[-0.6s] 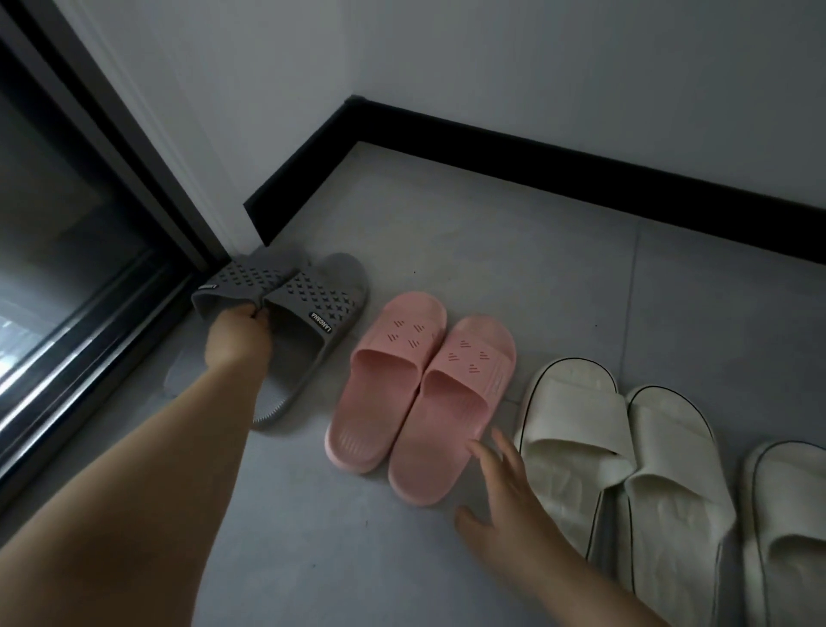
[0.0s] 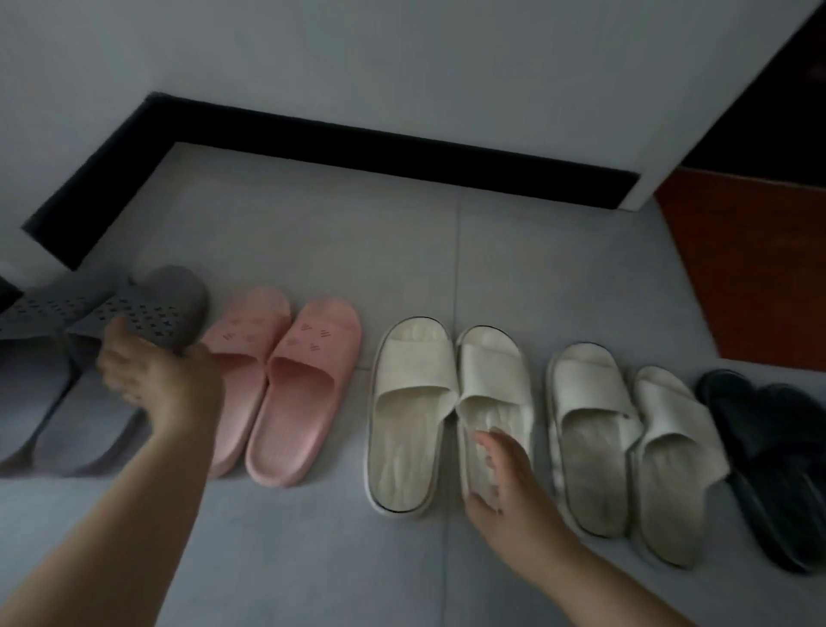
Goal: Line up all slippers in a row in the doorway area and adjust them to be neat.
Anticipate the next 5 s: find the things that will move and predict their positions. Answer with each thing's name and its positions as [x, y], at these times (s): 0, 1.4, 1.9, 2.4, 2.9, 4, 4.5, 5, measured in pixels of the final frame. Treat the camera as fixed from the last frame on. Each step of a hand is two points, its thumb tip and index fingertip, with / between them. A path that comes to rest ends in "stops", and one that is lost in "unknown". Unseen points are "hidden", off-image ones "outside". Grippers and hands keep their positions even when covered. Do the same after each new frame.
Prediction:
pair of black slippers with white trim: [772, 459] [772, 459] [784, 468] [798, 470] [798, 470] [820, 467] [812, 467] [821, 467]
left hand: [191, 355]/[120, 324] [644, 428]/[659, 420] [686, 462]/[709, 421] [782, 446]/[806, 390] outside outside/[807, 391] [819, 437]/[796, 389] outside/[801, 389]
right hand: [463, 490]/[467, 428] [760, 486]/[736, 483] [808, 477]/[798, 451] outside outside outside outside outside

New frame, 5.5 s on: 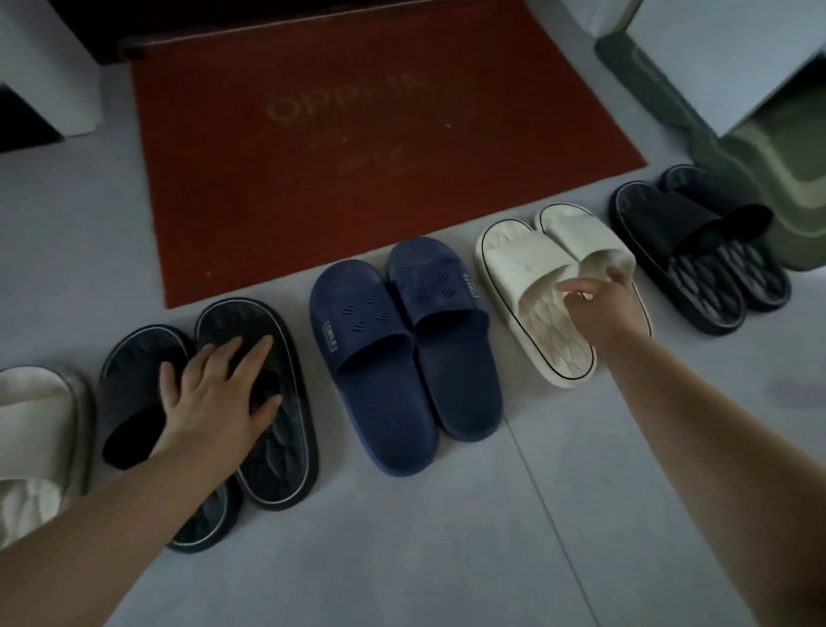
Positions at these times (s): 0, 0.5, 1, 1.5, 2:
left hand: [279, 385]/[260, 326] [387, 395]/[393, 341] [400, 424]/[403, 366] [376, 410]/[370, 358] [395, 436]/[394, 382]
right hand: [572, 295]/[556, 284] [565, 310]/[553, 282] [460, 359]/[448, 347] [459, 344]/[458, 314] [451, 346]/[461, 291]

